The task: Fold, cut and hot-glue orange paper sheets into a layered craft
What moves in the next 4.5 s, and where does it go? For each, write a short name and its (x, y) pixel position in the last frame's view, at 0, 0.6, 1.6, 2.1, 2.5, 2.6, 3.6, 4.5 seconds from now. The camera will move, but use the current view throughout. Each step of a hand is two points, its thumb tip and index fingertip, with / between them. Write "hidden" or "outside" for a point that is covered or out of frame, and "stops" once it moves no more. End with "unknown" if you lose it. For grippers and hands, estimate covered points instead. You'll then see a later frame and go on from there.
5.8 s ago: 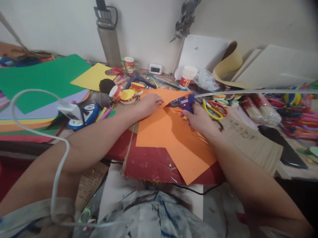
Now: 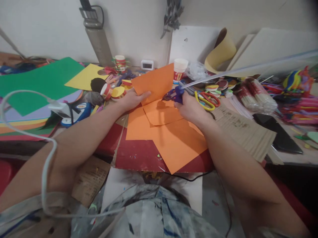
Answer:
blue hot glue gun: (174, 95) (170, 101) (168, 105) (171, 107) hidden hidden (169, 107) (175, 102)
left hand: (151, 92)/(149, 89) (154, 92)/(150, 98) (153, 90)/(141, 99) (153, 91)/(142, 99) (153, 92)/(143, 100) (153, 92)/(143, 100) (154, 93)/(141, 100) (152, 93)/(146, 101)
right hand: (175, 103)/(175, 95) (170, 109)/(169, 106) (169, 112)/(169, 111) (170, 114)/(171, 113) unknown

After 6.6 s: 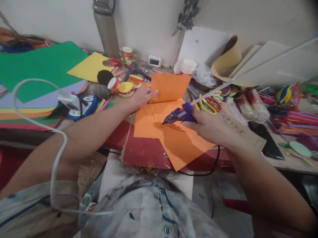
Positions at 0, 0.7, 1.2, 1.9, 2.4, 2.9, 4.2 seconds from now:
right hand: (182, 121)/(186, 121) (181, 122)/(182, 122) (183, 122)/(185, 123) (184, 120)/(185, 120) (185, 126)/(187, 128) (184, 127)/(186, 129) (183, 123)/(185, 123)

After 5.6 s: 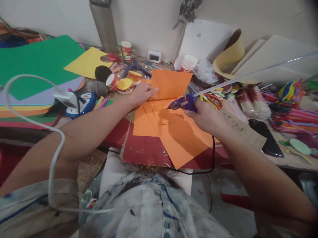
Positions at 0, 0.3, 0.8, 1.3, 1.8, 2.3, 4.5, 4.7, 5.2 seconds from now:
blue hot glue gun: (185, 102) (183, 96) (178, 97) (180, 98) (181, 99) (190, 106) (189, 115) (183, 115) (184, 110)
right hand: (186, 110)/(186, 109) (184, 105)/(184, 100) (179, 105)/(180, 97) unknown

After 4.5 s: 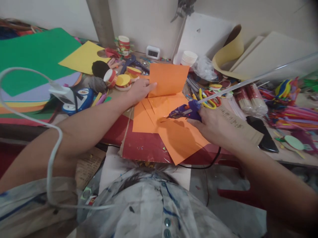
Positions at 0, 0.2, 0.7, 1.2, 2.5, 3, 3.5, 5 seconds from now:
blue hot glue gun: (188, 111) (182, 112) (184, 106) (177, 100) (174, 102) (168, 100) (192, 113) (193, 109)
right hand: (189, 119)/(190, 118) (183, 119)/(185, 118) (185, 115)/(183, 113) (178, 108)/(179, 103) (176, 109)/(176, 104) (170, 108)/(169, 102) (190, 120)/(189, 117) (190, 116)/(192, 114)

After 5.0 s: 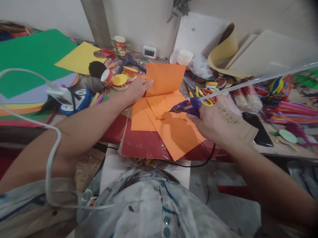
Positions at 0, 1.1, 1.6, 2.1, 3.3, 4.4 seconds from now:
blue hot glue gun: (189, 106) (191, 112) (243, 115) (244, 119) (238, 123) (238, 123)
folded orange paper: (162, 94) (162, 94) (166, 98) (171, 100) (161, 102) (164, 101)
left hand: (152, 82)/(142, 87) (154, 84)/(149, 93) (156, 102)/(162, 100) (161, 109)/(162, 111) (146, 90)/(148, 85) (151, 86)/(152, 77)
right hand: (186, 113)/(189, 111) (189, 120)/(193, 120) (227, 119)/(231, 124) (237, 122)/(242, 131) (143, 97)/(146, 85) (169, 99)/(162, 79)

